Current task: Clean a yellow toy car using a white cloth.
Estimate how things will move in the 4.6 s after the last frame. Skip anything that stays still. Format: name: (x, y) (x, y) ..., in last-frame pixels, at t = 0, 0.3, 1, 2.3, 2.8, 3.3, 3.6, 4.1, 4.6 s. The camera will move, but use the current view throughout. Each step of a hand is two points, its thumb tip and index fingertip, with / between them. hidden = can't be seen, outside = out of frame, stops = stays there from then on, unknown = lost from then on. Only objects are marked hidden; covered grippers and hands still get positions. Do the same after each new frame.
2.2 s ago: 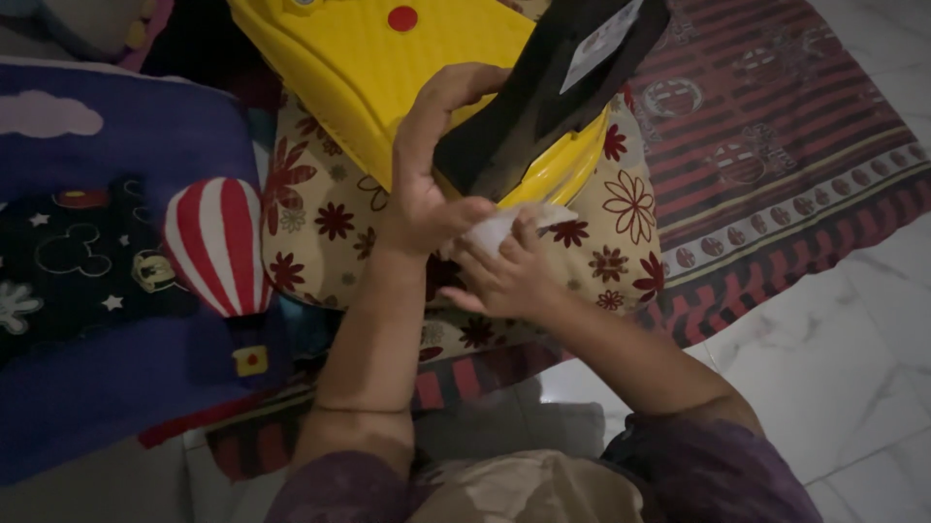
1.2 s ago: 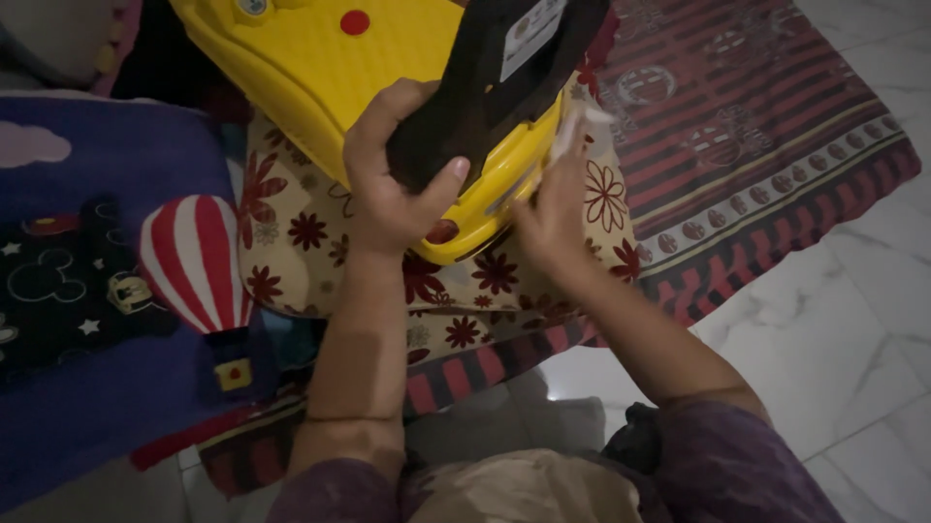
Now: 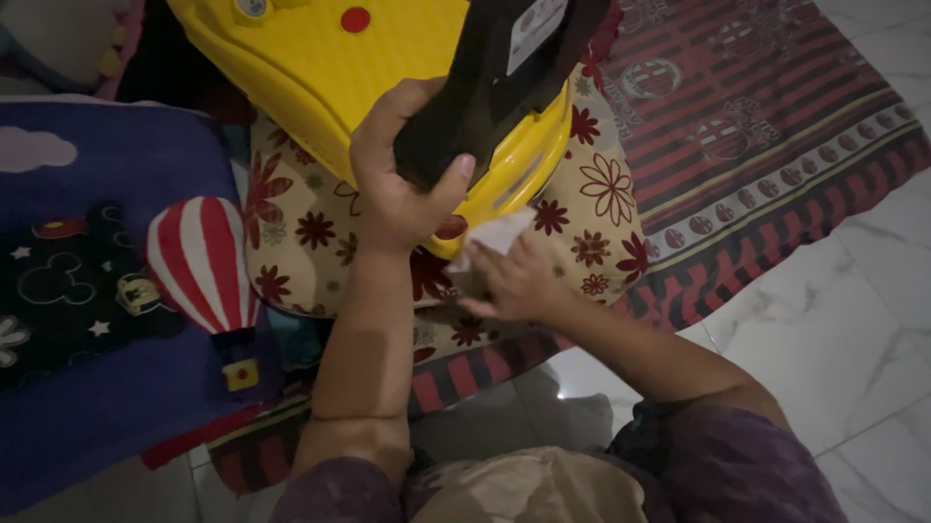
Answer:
yellow ride-on toy car: (358, 44) (359, 40) (419, 48) (463, 57) (473, 58) (481, 54) (484, 55) stops
white cloth: (495, 240) (554, 166) (637, 149) (509, 161) (547, 143) (468, 119) (487, 146) (413, 48) (511, 155)
left hand: (469, 155)/(444, 92) (473, 148)/(451, 80) (661, 42)/outside (336, 97)/(295, 94) (405, 147)/(409, 136) (418, 143)/(428, 136) (420, 138)/(434, 137) stops
right hand: (458, 304)/(472, 237) (498, 234)/(543, 151) (523, 219)/(585, 146) (469, 206)/(474, 154) (468, 188)/(503, 117) (427, 159)/(407, 107) (437, 191)/(413, 137) (384, 123)/(334, 54) (484, 213)/(483, 149)

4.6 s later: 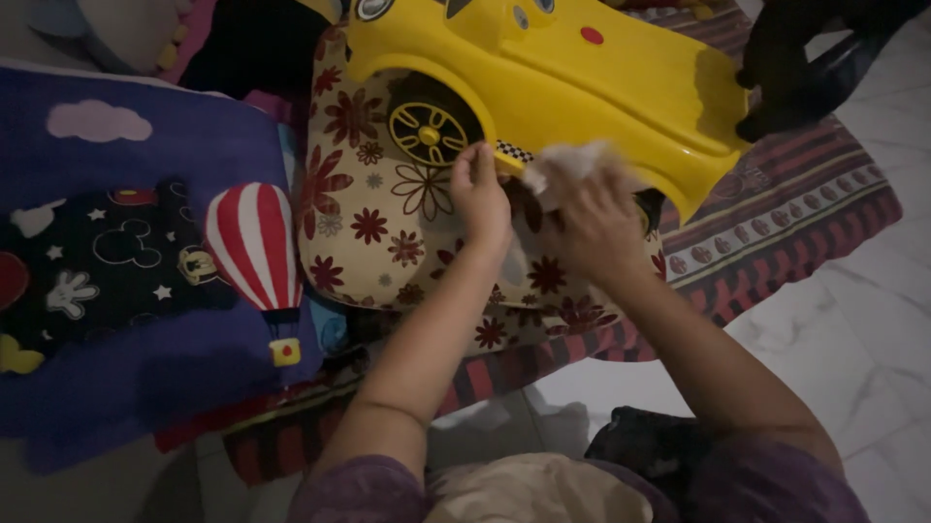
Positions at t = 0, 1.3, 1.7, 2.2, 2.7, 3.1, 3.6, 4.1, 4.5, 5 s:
yellow ride-on toy car: (560, 84) (552, 85) (555, 98) (545, 89) (548, 82) (551, 91) (551, 86) (570, 105) (566, 91) (567, 99)
white cloth: (575, 174) (586, 124) (633, 156) (689, 131) (602, 88) (584, 108) (580, 120) (588, 158) (594, 144) (621, 136)
left hand: (483, 147)/(492, 147) (532, 192)/(530, 165) (530, 179)/(535, 165) (521, 170)/(520, 141) (492, 159)/(513, 138) (504, 161)/(525, 147) (505, 191)/(483, 120) (343, 85)/(364, 83) (351, 103)/(390, 94) (372, 176)/(397, 144)
right hand: (541, 225)/(550, 166) (537, 181)/(555, 111) (617, 189)/(614, 148) (618, 175)/(657, 118) (533, 161)/(561, 76) (540, 194)/(543, 108) (548, 158)/(543, 118) (563, 177)/(554, 158) (571, 162)/(565, 149) (562, 221)/(601, 136)

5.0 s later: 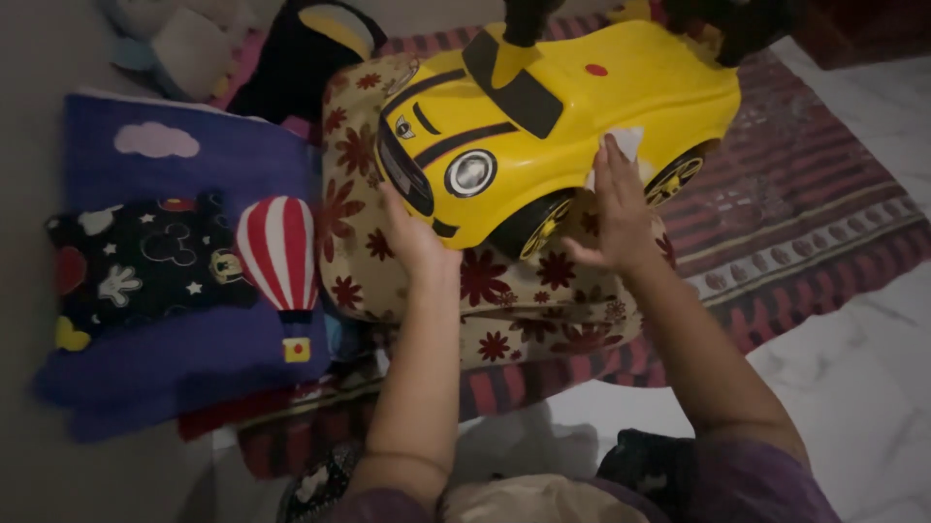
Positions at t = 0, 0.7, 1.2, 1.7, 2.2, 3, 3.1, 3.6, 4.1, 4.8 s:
yellow ride-on toy car: (567, 116) (587, 124) (586, 126) (589, 129) (582, 141) (582, 137) (583, 134) (582, 129) (582, 127) (593, 129)
white cloth: (618, 151) (599, 120) (514, 110) (503, 110) (482, 148) (468, 132) (486, 112) (518, 143) (470, 87) hidden
left hand: (382, 189)/(405, 159) (404, 184)/(429, 162) (401, 184)/(427, 170) (404, 174)/(440, 164) (394, 161)/(432, 150) (409, 163)/(450, 154) (408, 162)/(448, 161) (405, 160)/(441, 151) stops
right hand: (563, 232)/(599, 151) (534, 208)/(563, 125) (441, 206)/(486, 113) (449, 200)/(488, 111) (438, 250)/(460, 153) (416, 224)/(454, 125) (423, 203)/(470, 109) (466, 222)/(507, 135) (427, 176)/(463, 86) (573, 132)/(603, 79)

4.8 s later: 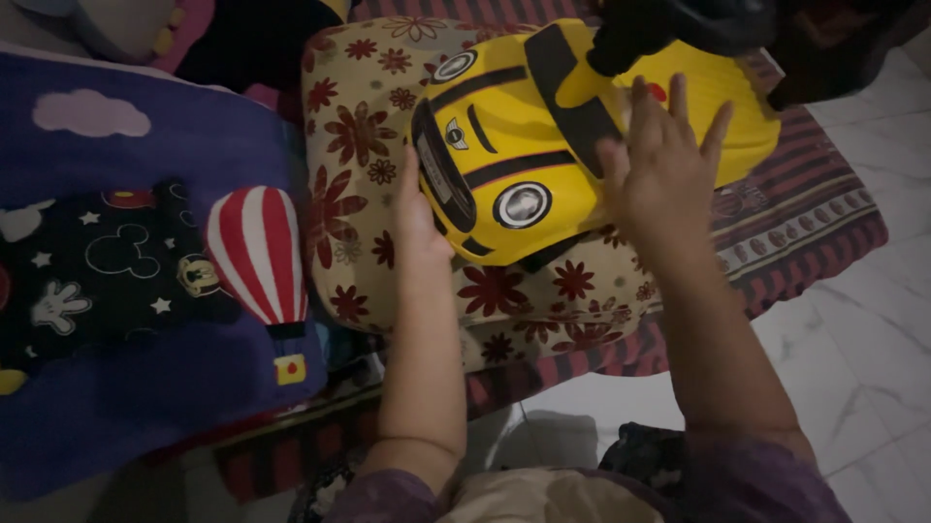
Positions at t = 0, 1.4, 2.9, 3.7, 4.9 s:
white cloth: hidden (616, 144) (476, 63) (478, 118) (473, 49)
right hand: (603, 142)/(637, 84) (624, 170)/(628, 116) (428, 124)/(480, 42) (417, 234)/(437, 117) (411, 160)/(431, 59)

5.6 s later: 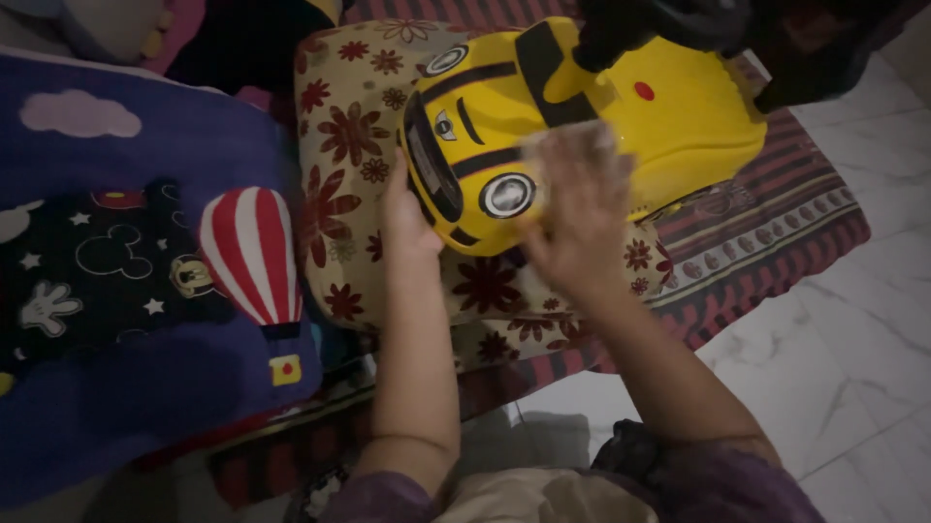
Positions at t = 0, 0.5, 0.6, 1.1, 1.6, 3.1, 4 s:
yellow ride-on toy car: (594, 128) (596, 132) (597, 133) (594, 147) (601, 147) (573, 154) (530, 210)
white cloth: (570, 148) (621, 135) (614, 138) (597, 178) hidden (587, 176) (577, 143)
left hand: (399, 149)/(432, 136) (394, 154)/(416, 148) (392, 152)/(382, 148) (553, 224)/(504, 115) (553, 217)/(498, 119) (560, 198)/(514, 101) (467, 254)/(430, 200)
right hand: (508, 220)/(538, 150) (602, 167)/(649, 114) (595, 171)/(634, 116) (620, 187)/(603, 156) (552, 193)/(556, 139) (538, 265)/(566, 191) (545, 231)/(564, 153)

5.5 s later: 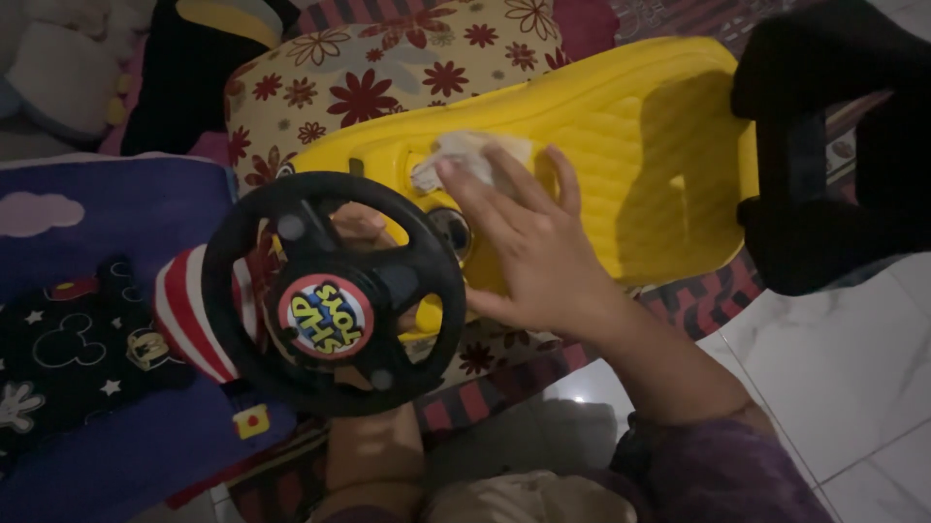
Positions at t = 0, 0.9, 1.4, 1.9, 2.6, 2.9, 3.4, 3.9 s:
white cloth: (468, 163) (503, 181) (501, 176) (505, 184) (504, 194) (502, 228) (457, 262) (464, 278)
left hand: (441, 286)/(387, 240) (404, 299)/(343, 260) (401, 298)/(340, 261) (399, 286)/(338, 252) (398, 286)/(338, 253) (397, 290)/(339, 258) (398, 299)/(338, 270) (411, 297)/(354, 267)
right hand: (445, 288)/(449, 165) (471, 306)/(473, 233) (514, 249)/(496, 203) (502, 227)/(492, 204) (508, 249)/(482, 222) (498, 287)/(489, 269) (468, 310)/(448, 274) (476, 333)/(458, 306)

